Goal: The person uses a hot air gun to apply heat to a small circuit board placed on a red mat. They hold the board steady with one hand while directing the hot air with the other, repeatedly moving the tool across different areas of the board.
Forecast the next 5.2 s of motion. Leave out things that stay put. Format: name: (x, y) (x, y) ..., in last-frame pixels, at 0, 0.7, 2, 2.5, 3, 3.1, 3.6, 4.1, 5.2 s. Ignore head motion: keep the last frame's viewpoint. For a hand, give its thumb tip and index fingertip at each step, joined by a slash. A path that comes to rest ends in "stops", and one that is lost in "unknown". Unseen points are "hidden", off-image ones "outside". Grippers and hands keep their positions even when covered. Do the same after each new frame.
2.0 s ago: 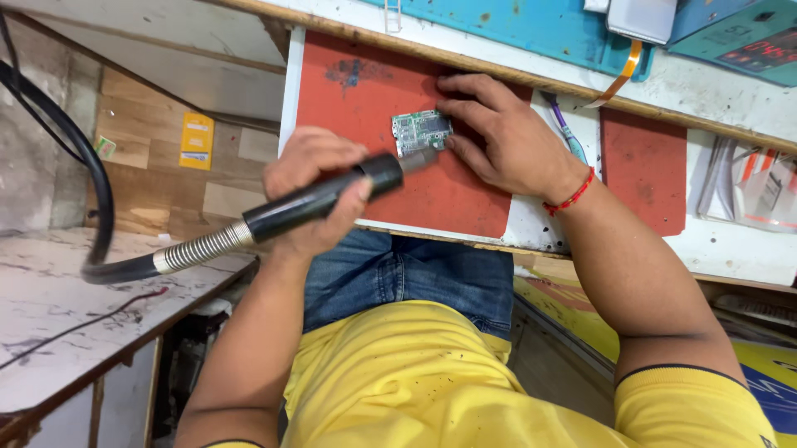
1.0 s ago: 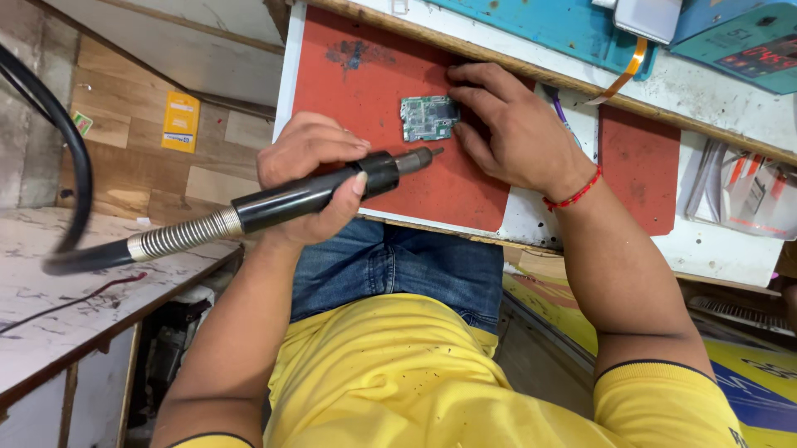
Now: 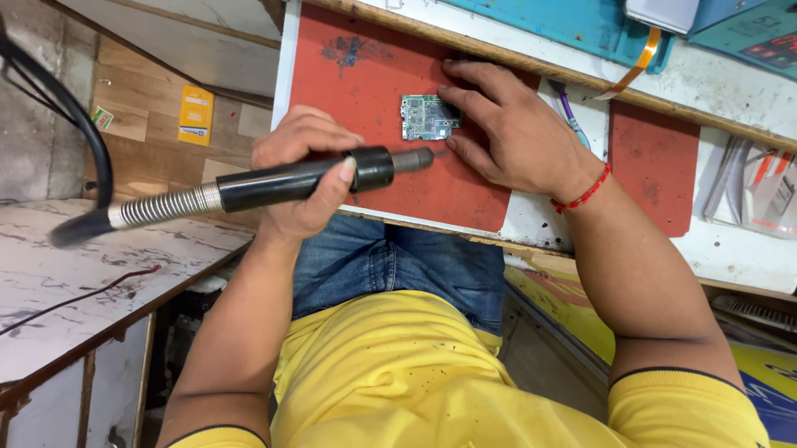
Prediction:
left hand: (353, 167)/(352, 149) (357, 162)/(348, 139) (365, 168)/(355, 140) (347, 149)/(339, 122) (356, 157)/(342, 135) (357, 160)/(344, 140) (347, 154)/(338, 137) (345, 152)/(336, 138) (346, 131)/(334, 117)
right hand: (456, 146)/(445, 90) (463, 131)/(445, 87) (463, 137)/(454, 96) (461, 138)/(456, 100) (464, 141)/(454, 107) (463, 136)/(455, 103) (447, 149)/(444, 93) (462, 144)/(445, 94) (462, 144)/(444, 89)

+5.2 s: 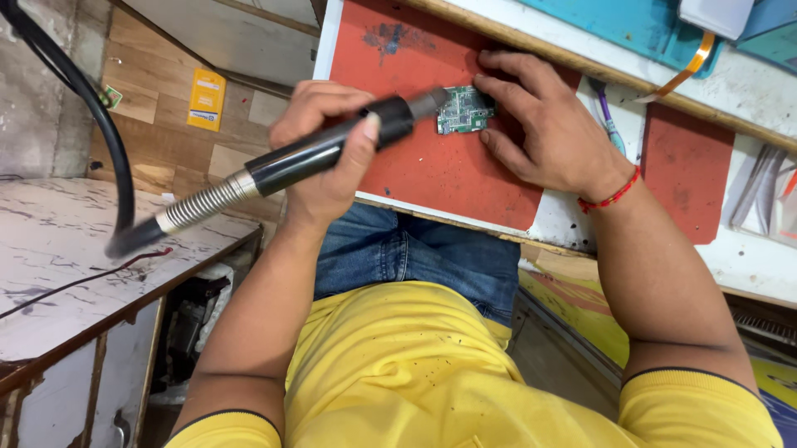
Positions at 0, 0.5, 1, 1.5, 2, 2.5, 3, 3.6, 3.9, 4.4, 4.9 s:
black hot air gun: (326, 148) (317, 152) (328, 146) (338, 155) (337, 164) (329, 183) (325, 181) (345, 157) (329, 140) (333, 129) (332, 140)
small green circuit board: (464, 109) (457, 112) (454, 114) (451, 117) (451, 121) (454, 144) (462, 132) (467, 102) (470, 98) (466, 82) (463, 95)
left hand: (377, 114)/(363, 99) (366, 123)/(354, 104) (380, 121)/(364, 99) (390, 138)/(373, 114) (387, 145)/(374, 123) (370, 150)/(367, 132) (367, 162)/(359, 144) (384, 131)/(372, 112) (371, 119)/(361, 104) (382, 128)/(372, 108) (377, 120)/(368, 103)
right hand: (487, 133)/(475, 75) (495, 122)/(478, 74) (485, 122)/(478, 77) (483, 125)/(476, 83) (481, 131)/(475, 88) (478, 153)/(472, 109) (486, 155)/(481, 108) (489, 134)/(480, 78) (494, 126)/(484, 73) (487, 118)/(487, 66) (492, 114)/(487, 68)

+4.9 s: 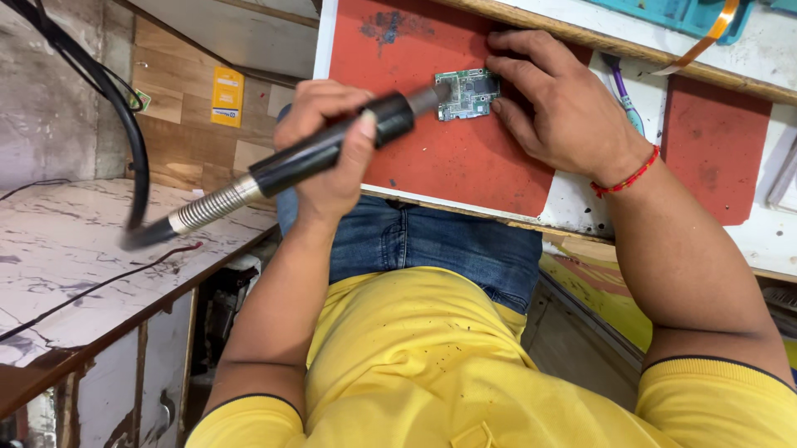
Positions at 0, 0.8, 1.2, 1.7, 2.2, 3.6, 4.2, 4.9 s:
black hot air gun: (331, 146) (339, 150) (351, 159) (356, 164) (347, 156) (329, 157) (311, 144) (324, 145)
left hand: (374, 124)/(366, 107) (390, 132)/(379, 110) (399, 132)/(385, 111) (402, 149)/(391, 121) (398, 145)/(386, 121) (371, 126)/(361, 112) (360, 120)/(348, 105) (368, 120)/(356, 106)

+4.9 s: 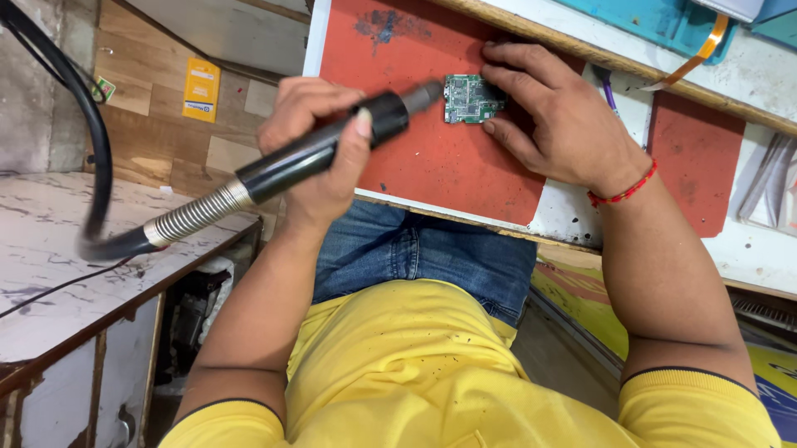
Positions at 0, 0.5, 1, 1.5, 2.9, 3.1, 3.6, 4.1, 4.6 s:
black hot air gun: (323, 148) (326, 151) (328, 150) (338, 156) (345, 168) (355, 178) (343, 168) (347, 161) (337, 154)
small green circuit board: (474, 98) (468, 106) (460, 109) (461, 108) (463, 124) (464, 123) (461, 114) (462, 113) (474, 109)
left hand: (370, 124)/(357, 108) (376, 132)/(363, 116) (384, 132)/(370, 110) (390, 143)/(375, 119) (389, 150)/(379, 130) (399, 159)/(385, 137) (391, 150)/(380, 129) (397, 146)/(386, 123) (390, 140)/(376, 124)
right hand: (492, 126)/(483, 70) (494, 118)/(485, 73) (491, 123)/(483, 78) (492, 121)/(489, 78) (497, 135)/(489, 90) (496, 135)/(491, 90) (497, 124)/(492, 81) (495, 123)/(490, 79) (494, 142)/(492, 80)

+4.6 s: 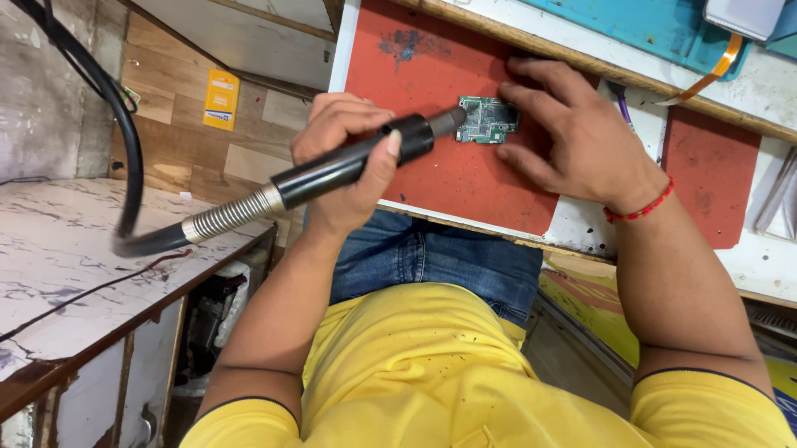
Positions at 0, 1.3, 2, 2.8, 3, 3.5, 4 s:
black hot air gun: (352, 162) (363, 167) (360, 160) (415, 200) (427, 191) outside outside
left hand: (404, 149)/(391, 133) (409, 145)/(393, 125) (414, 147)/(397, 124) (461, 187)/(445, 155) (398, 212)/(394, 147) outside outside
right hand: (506, 151)/(505, 92) (511, 140)/(508, 81) (513, 135)/(507, 93) (490, 187)/(477, 113) (501, 160)/(486, 135) (562, 126)/(657, 58) (560, 148)/(627, 88)

